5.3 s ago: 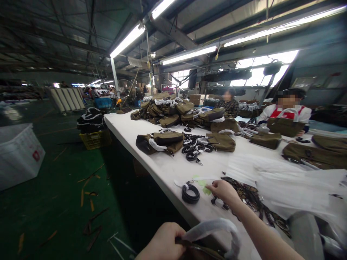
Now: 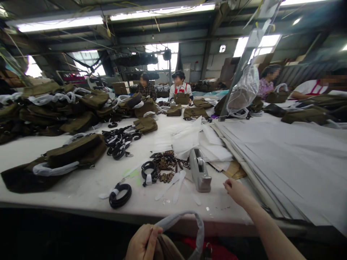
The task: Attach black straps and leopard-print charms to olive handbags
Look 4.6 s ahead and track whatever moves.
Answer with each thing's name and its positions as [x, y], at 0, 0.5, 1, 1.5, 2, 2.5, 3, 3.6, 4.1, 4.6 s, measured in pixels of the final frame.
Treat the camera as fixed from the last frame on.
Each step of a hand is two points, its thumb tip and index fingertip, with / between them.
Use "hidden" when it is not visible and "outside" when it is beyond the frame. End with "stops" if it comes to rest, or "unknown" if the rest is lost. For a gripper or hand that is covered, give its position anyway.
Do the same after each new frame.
olive handbag with wrapped handles: [172, 249] [170, 256] outside outside outside outside outside outside outside outside
right hand: [224, 184]/[225, 187] [225, 193]/[228, 197] [204, 223]/[211, 228] [188, 231]/[192, 228] [145, 227]/[149, 240] [148, 252]/outside [147, 257]/outside [149, 254]/outside [147, 254]/outside [150, 235]/[149, 243]

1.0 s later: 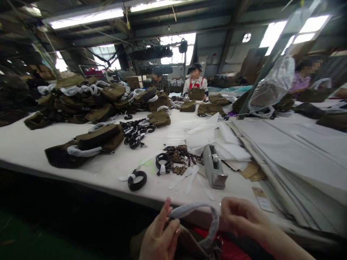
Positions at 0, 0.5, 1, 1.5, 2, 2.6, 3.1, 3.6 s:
olive handbag with wrapped handles: [185, 244] [184, 250] [186, 254] outside outside outside outside [162, 243]
left hand: [174, 228]/[179, 221] [173, 232]/[177, 226] [179, 234]/[181, 228] [160, 213]/[166, 220] [159, 211]/[166, 220] [159, 214]/[167, 219] [156, 218]/[167, 217] [157, 221]/[157, 225]
right hand: [225, 214]/[232, 220] [205, 220]/[209, 218] [164, 210]/[168, 221] [169, 230]/[175, 247] [167, 235]/[172, 249] [169, 233]/[172, 245] [167, 232]/[169, 245] [169, 217]/[166, 224]

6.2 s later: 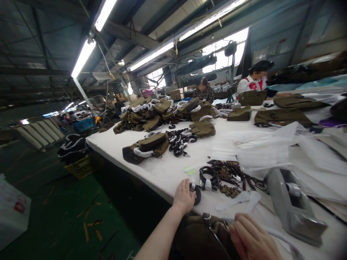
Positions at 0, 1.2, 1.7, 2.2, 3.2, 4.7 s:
olive handbag with wrapped handles: [206, 238] [200, 256] [200, 256] [200, 256] [200, 256] outside
coiled black strap: [195, 194] [201, 206] [200, 208] [205, 208] [203, 229] [190, 248]
left hand: [195, 194]/[188, 180] [199, 200]/[193, 191] [195, 195]/[196, 197] [195, 200]/[197, 198] [211, 213]/[204, 212] [189, 214]/[193, 218]
right hand: [229, 230]/[231, 237] [208, 209]/[205, 213] [208, 211]/[206, 215] [210, 211]/[209, 213] [211, 205]/[206, 218] [199, 225]/[201, 225]

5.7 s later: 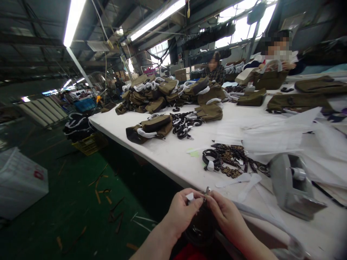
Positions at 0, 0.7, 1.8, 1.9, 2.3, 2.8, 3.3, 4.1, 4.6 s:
olive handbag with wrapped handles: [211, 233] [215, 221] [220, 233] [220, 234] [221, 233] [222, 235] [216, 226] [216, 224] [228, 224]
coiled black strap: [200, 222] hidden hidden hidden hidden hidden [198, 235] [180, 184] [196, 175]
left hand: [205, 200]/[205, 200] [209, 216]/[214, 228] [214, 207]/[224, 217] [214, 210]/[221, 211] [217, 214]/[222, 211] [217, 220]/[223, 215] [192, 224]/[187, 214] [175, 185]/[182, 180] [196, 178]/[198, 177]
right hand: [205, 196]/[207, 208] [229, 182]/[228, 192] [219, 204]/[213, 204] [222, 207]/[215, 208] [220, 221]/[219, 230] [218, 226]/[222, 238] [229, 219]/[227, 223] [228, 237]/[221, 236] [251, 240]/[246, 247]

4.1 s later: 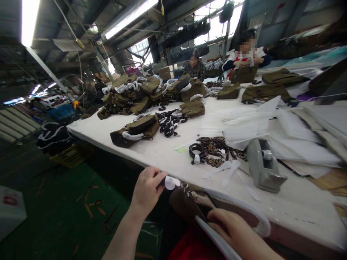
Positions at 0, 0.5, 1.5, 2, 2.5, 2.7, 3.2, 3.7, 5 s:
olive handbag with wrapped handles: [198, 213] [208, 209] [209, 202] [215, 224] stops
coiled black strap: [165, 181] [182, 170] [171, 190] hidden hidden hidden hidden hidden hidden
leopard-print charm with braided loop: hidden hidden hidden [213, 152] [245, 190] [214, 200] [214, 202] [224, 200] [222, 204]
left hand: [161, 183]/[167, 177] [182, 173]/[184, 172] [174, 195]/[172, 185] [166, 193]/[167, 189] [199, 208]/[198, 185] [210, 212]/[213, 195] [212, 216]/[212, 214] [222, 205]/[220, 207] [219, 201]/[218, 205]
right hand: [212, 222]/[207, 222] [230, 220]/[227, 227] [210, 153]/[208, 154] [207, 148]/[210, 151] [236, 167]/[234, 166] [212, 191]/[214, 188] [220, 194]/[226, 189] [227, 207]/[230, 206] [224, 206]/[222, 206]

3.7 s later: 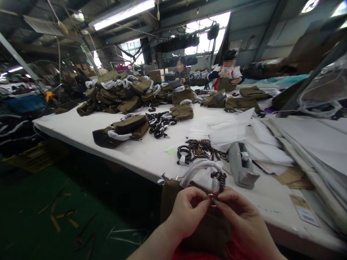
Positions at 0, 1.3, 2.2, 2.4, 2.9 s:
olive handbag with wrapped handles: [203, 225] [203, 225] [203, 225] [203, 225] [198, 214]
leopard-print charm with braided loop: [214, 196] [212, 200] [226, 220] [236, 227] [233, 222]
left hand: [212, 201]/[210, 204] [210, 197]/[209, 202] [223, 209]/[225, 215] [225, 206]/[227, 209] [233, 183]/[226, 183]
right hand: [217, 203]/[219, 201] [214, 202]/[211, 202] [229, 210]/[232, 226] [235, 210]/[240, 229] [231, 209]/[239, 221]

